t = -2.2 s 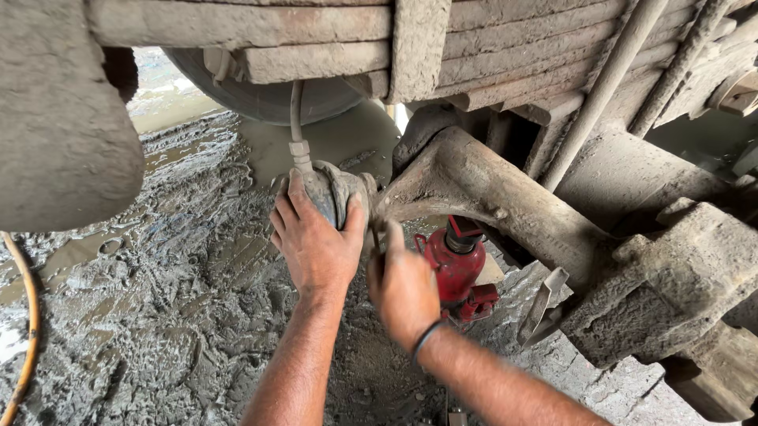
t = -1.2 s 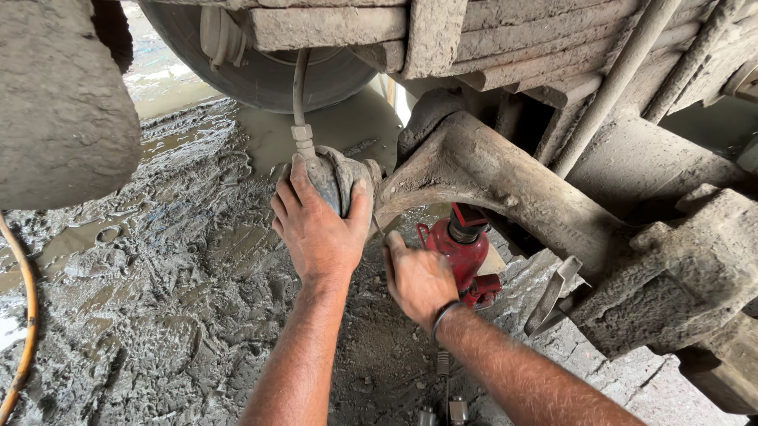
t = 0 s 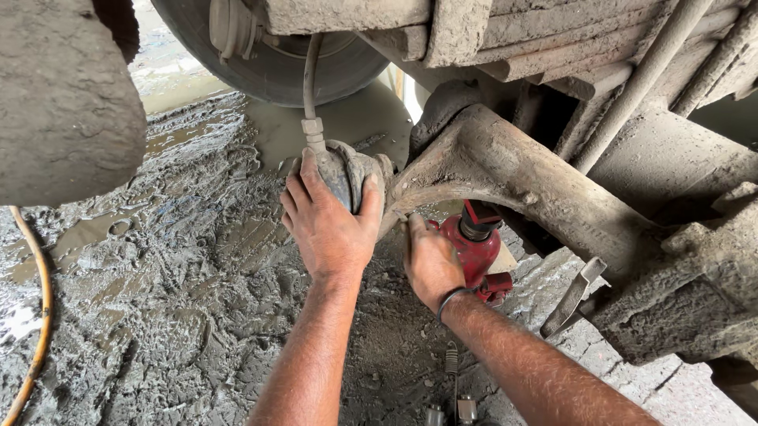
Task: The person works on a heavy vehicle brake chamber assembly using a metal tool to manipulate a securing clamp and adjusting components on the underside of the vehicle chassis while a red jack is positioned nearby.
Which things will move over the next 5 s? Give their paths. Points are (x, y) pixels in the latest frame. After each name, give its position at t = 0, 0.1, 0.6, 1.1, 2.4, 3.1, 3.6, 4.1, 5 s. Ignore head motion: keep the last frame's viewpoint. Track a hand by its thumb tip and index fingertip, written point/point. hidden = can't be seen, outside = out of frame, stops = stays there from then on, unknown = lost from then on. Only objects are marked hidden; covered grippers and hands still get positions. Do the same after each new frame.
flat metal scraper tool: (404, 222) (399, 227) (428, 204) (396, 229) hidden (444, 182) (445, 120) (447, 115) (456, 87)
left hand: (373, 179)/(306, 151) (372, 180)/(306, 151) (372, 179)/(307, 150) (372, 179)/(305, 151) (372, 178)/(304, 146) (370, 177)/(301, 146) (372, 179)/(305, 147) (373, 179)/(304, 148) (423, 184)/(407, 138)
right hand: (405, 231)/(411, 230) (407, 233)/(410, 234) (428, 229)/(429, 219) (398, 230)/(399, 226) (513, 174)/(513, 176) (437, 176)/(435, 170) (460, 120)/(453, 112) (456, 117)/(453, 109) (466, 97)/(466, 86)

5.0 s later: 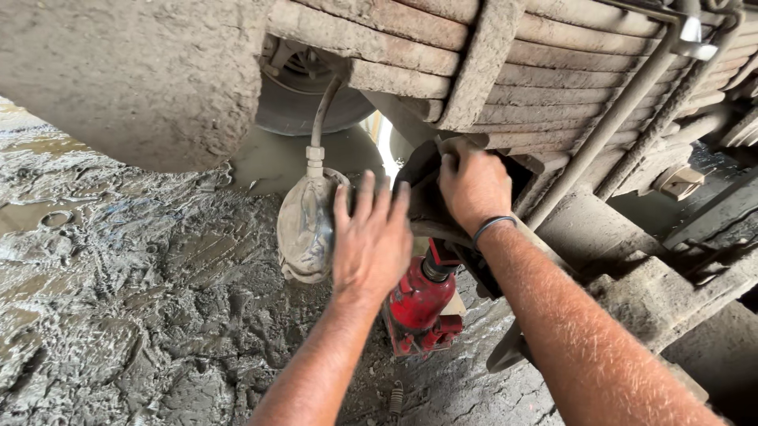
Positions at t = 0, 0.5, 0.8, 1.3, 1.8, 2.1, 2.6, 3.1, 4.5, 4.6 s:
flat metal scraper tool: (441, 147) (428, 165) (428, 167) (426, 163) (446, 141) (442, 144) (454, 145) (452, 145) (443, 147) (443, 147)
left hand: (403, 222)/(396, 181) (414, 229)/(397, 189) (411, 236)/(398, 195) (405, 231)/(397, 192) (407, 233)/(396, 196) (409, 232)/(388, 198) stops
right hand: (448, 156)/(448, 148) (440, 161)/(439, 155) (437, 172)/(437, 159) (438, 166)/(438, 158) (451, 149)/(451, 142) (453, 149)/(453, 143) (463, 144)/(464, 146) (460, 151)/(461, 149) (453, 152)/(453, 146) (453, 153)/(452, 148)

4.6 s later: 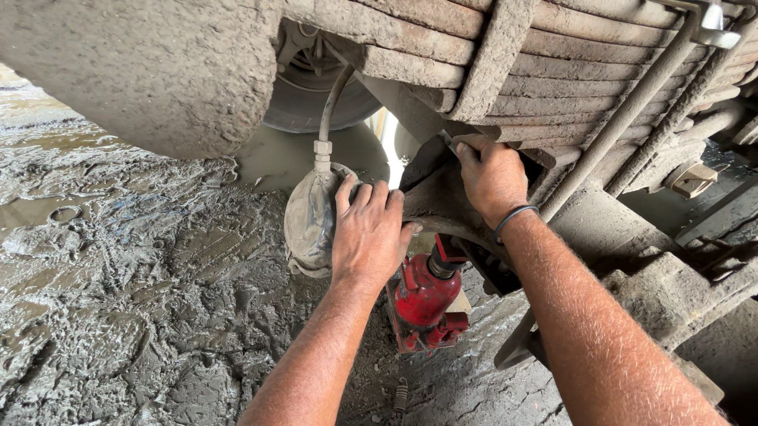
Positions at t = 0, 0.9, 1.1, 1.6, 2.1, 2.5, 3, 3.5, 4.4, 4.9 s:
flat metal scraper tool: (449, 141) (438, 146) (436, 148) (420, 163) (417, 161) (413, 170) (413, 178) (421, 173) (436, 162) (434, 160)
right hand: (459, 146)/(459, 141) (452, 154)/(449, 148) (447, 158)/(444, 151) (436, 172)/(433, 164) (431, 164)/(430, 157) (431, 167)/(435, 167) (427, 171)/(436, 174) (436, 165)/(434, 165) (451, 154)/(456, 155) (454, 157)/(459, 160)

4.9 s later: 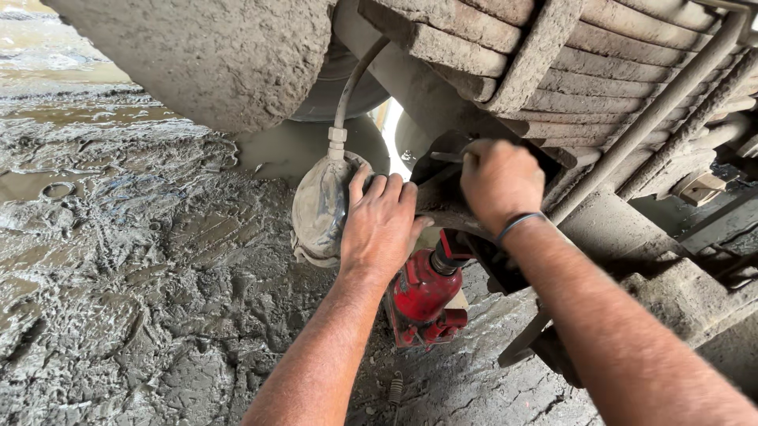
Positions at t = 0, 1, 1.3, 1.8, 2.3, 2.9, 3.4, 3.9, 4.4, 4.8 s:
flat metal scraper tool: (449, 156) (463, 145) (458, 145) (452, 153) (457, 166) (458, 160) (473, 160) (472, 158) (459, 161) (450, 165)
right hand: (470, 154)/(474, 157) (475, 149)/(478, 150) (468, 147)/(473, 149) (474, 150)/(476, 148) (476, 154)/(478, 156) (478, 157)/(478, 157) (494, 159)/(490, 158) (492, 153)/(494, 152) (477, 159)/(477, 154) (469, 158)/(467, 153)

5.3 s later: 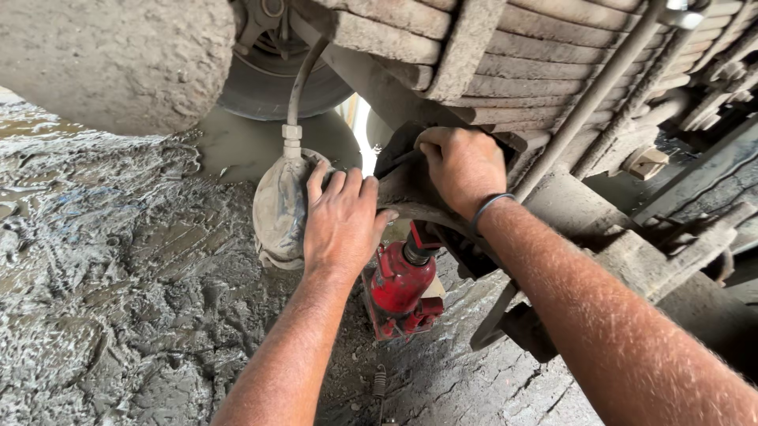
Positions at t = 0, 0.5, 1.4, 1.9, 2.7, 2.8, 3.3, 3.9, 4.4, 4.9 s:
flat metal scraper tool: (409, 156) (390, 173) (373, 176) hidden hidden hidden hidden (393, 173) (386, 158) (391, 157)
left hand: (393, 218)/(370, 183) (389, 219)/(366, 184) (390, 218)/(368, 193) (391, 219)/(370, 189) (391, 220)/(369, 191) (390, 219)/(369, 194) (385, 212)/(368, 191) (396, 186)/(387, 188) (384, 181)/(383, 178) (389, 174)/(386, 182)
right hand: (423, 145)/(422, 143) (406, 153)/(408, 156) (388, 159)/(394, 157) (391, 158)/(393, 160) (388, 155)/(391, 147) (392, 163)/(395, 155) (388, 154)/(394, 157) (391, 188)/(406, 160) (363, 208)/(397, 169) (347, 212)/(398, 167)

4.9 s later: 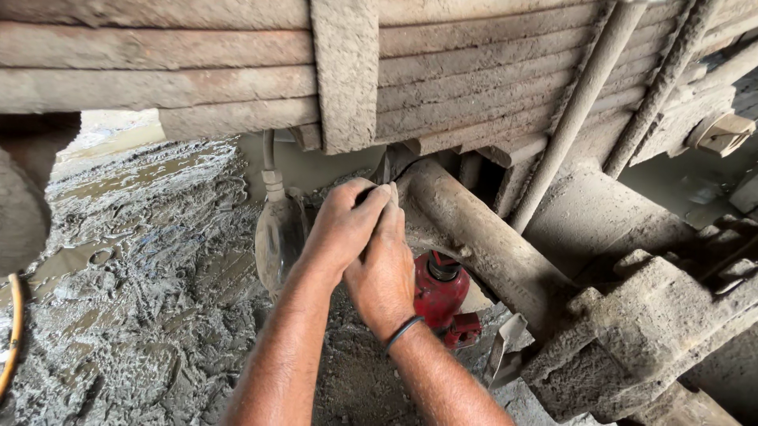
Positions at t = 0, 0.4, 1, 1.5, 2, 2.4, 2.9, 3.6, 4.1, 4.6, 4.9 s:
left hand: (386, 191)/(389, 197) (370, 186)/(371, 188) (359, 187)/(354, 183) (374, 176)/(371, 178) (375, 177)/(369, 166) (385, 167)/(378, 167) (378, 171)/(371, 165) (383, 174)/(382, 164) (381, 175)/(382, 165) (377, 162)/(376, 164) (379, 156)/(379, 156)
right hand: (342, 237)/(395, 183) (352, 242)/(387, 182) (368, 240)/(386, 230) (369, 238)/(392, 231) (361, 238)/(387, 234) (364, 232)/(388, 234) (369, 233)/(388, 231) (409, 199)/(423, 162) (399, 200)/(414, 151) (393, 185)/(408, 152) (389, 182)/(408, 145)

